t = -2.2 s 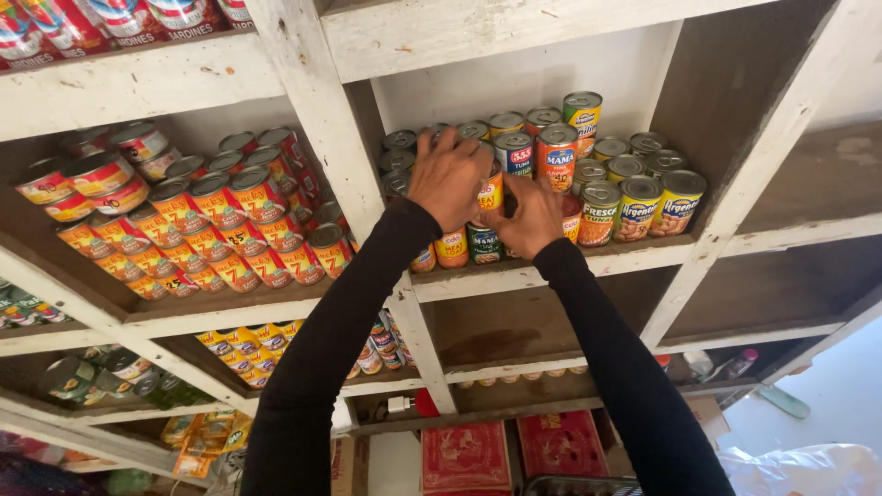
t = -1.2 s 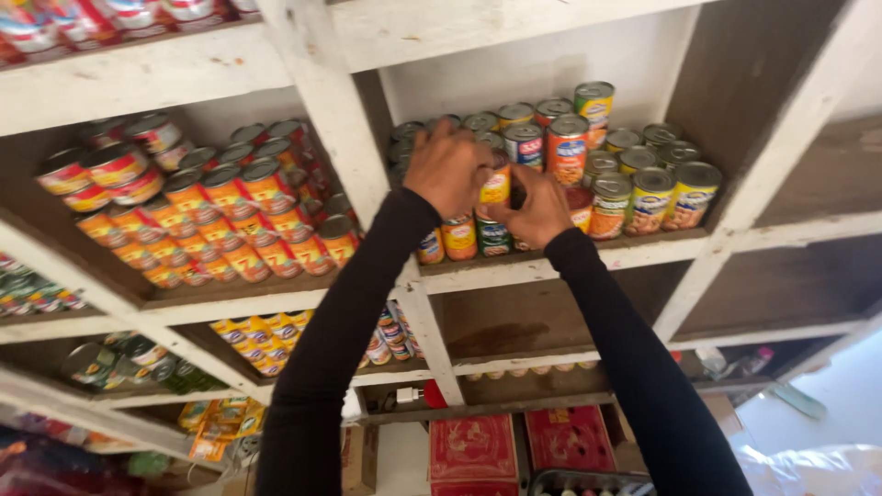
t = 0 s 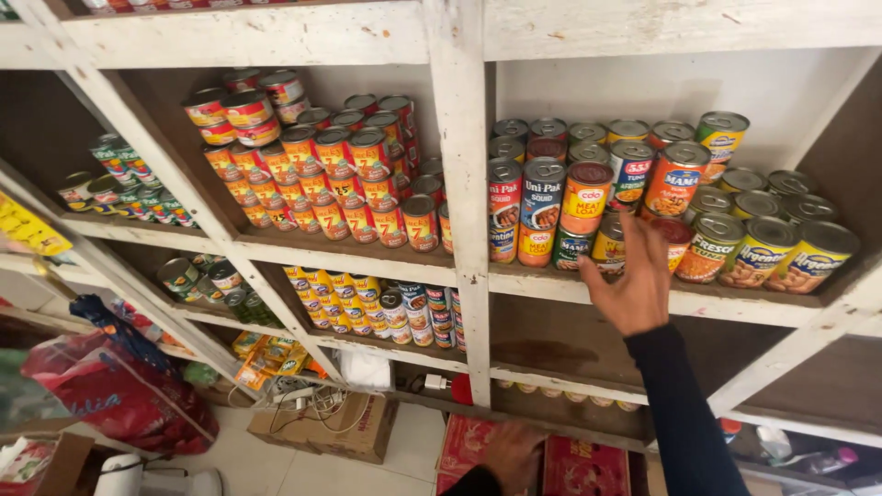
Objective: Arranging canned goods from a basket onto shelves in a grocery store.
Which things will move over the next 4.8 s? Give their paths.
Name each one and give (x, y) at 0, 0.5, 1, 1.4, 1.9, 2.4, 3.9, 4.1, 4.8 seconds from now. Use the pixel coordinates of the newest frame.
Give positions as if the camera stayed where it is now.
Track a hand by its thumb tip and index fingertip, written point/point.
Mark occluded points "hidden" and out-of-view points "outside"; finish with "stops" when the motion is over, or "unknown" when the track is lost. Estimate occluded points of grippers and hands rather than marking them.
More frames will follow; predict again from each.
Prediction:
left hand: (538, 442)/(537, 430) outside (528, 495)/(522, 493) outside outside outside outside outside outside
right hand: (582, 259)/(622, 212) (554, 419)/(569, 398) outside outside outside outside outside outside outside

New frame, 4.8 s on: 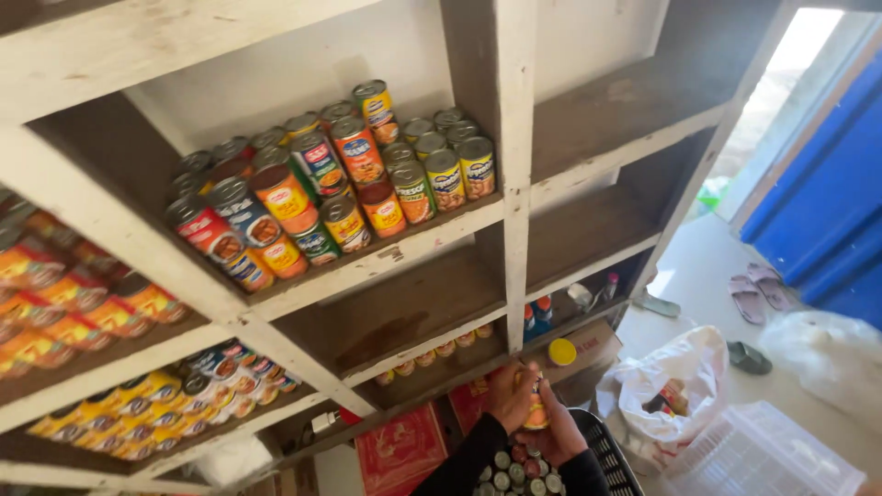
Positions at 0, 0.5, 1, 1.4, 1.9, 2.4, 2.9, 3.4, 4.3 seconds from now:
yellow Argentina can: (533, 406) (502, 390) (502, 393) (497, 373) (444, 234) (428, 102) (427, 107) (423, 115) (421, 114)
left hand: (534, 368)/(530, 375) (486, 355)/(491, 369) (489, 363)/(493, 358) (496, 352)/(486, 332) (449, 221)/(442, 194) (435, 90)/(431, 68) (432, 90)/(430, 75) (433, 95)/(428, 75) (427, 97)/(427, 75)
right hand: (545, 382)/(517, 392) (515, 364)/(491, 373) (510, 355)/(487, 366) (504, 333)/(483, 351) (440, 257)/(434, 218) (411, 117)/(421, 73) (413, 113)/(421, 84) (411, 118)/(419, 88) (409, 119)/(420, 88)

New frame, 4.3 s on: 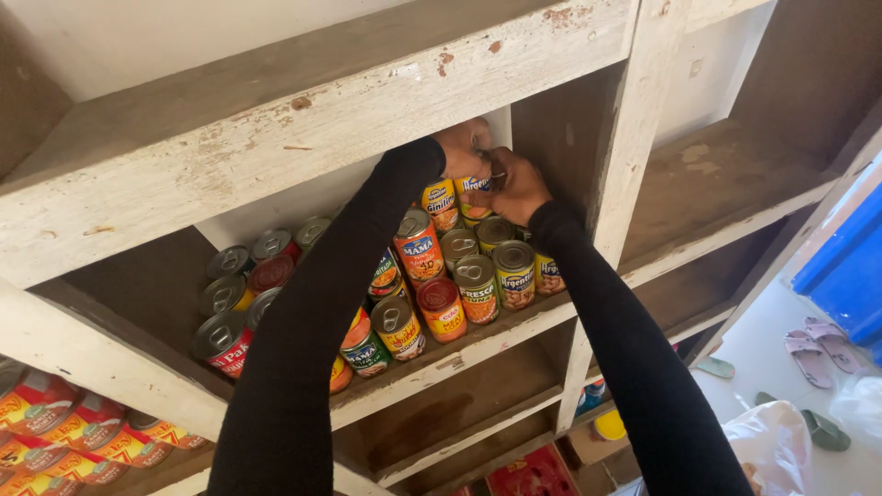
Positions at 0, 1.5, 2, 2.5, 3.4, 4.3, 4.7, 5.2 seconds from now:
left hand: (485, 174)/(482, 148) outside outside outside outside outside outside outside
right hand: (464, 199)/(475, 163) outside outside outside outside outside outside unknown

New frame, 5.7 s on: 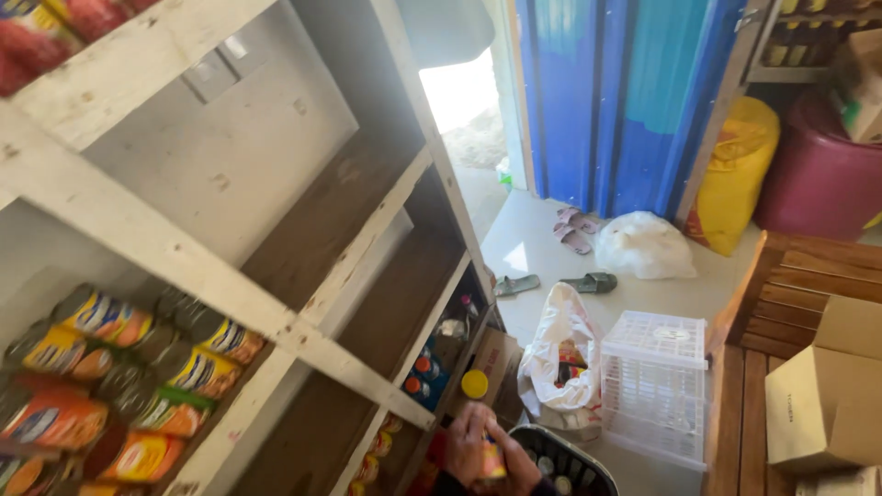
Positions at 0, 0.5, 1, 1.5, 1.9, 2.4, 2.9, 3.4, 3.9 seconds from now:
yellow Argentina can: (491, 460) (458, 446) (345, 432) (321, 430) (259, 416) (81, 315) (125, 251) (153, 273) (153, 277)
left hand: (479, 410)/(487, 418) (443, 406)/(437, 405) (287, 407)/(320, 384) (293, 427)/(274, 387) (241, 434)/(205, 378) (93, 313)/(27, 273) (123, 248)/(87, 211) (157, 265)/(138, 235) (158, 269)/(142, 241)

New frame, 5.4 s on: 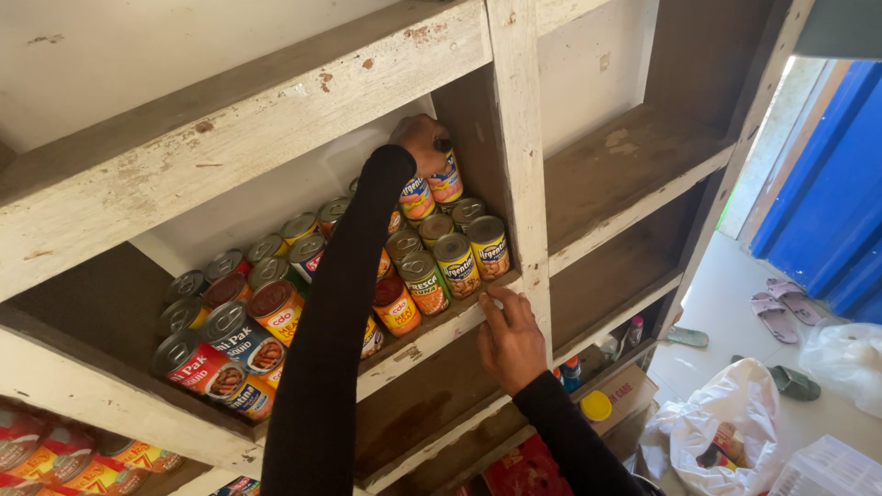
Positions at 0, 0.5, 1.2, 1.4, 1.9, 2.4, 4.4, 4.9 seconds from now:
left hand: (446, 167)/(447, 140) (445, 168)/(445, 139) (459, 155)/(440, 136) (460, 157)/(441, 140) (470, 146)/(441, 108) (616, 444)/(611, 416) outside unknown
right hand: (486, 325)/(482, 295) (480, 321)/(480, 292) (442, 206)/(436, 179) (445, 202)/(444, 183) (462, 222)/(464, 186) (605, 447)/(598, 420) outside unknown

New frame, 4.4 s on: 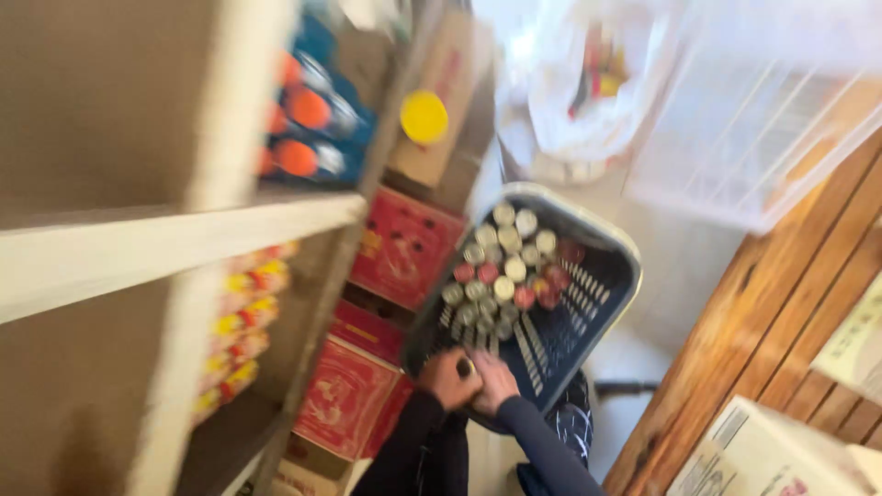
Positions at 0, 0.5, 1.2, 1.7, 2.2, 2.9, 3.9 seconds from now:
yellow Argentina can: (466, 369) (441, 457) hidden hidden hidden hidden hidden

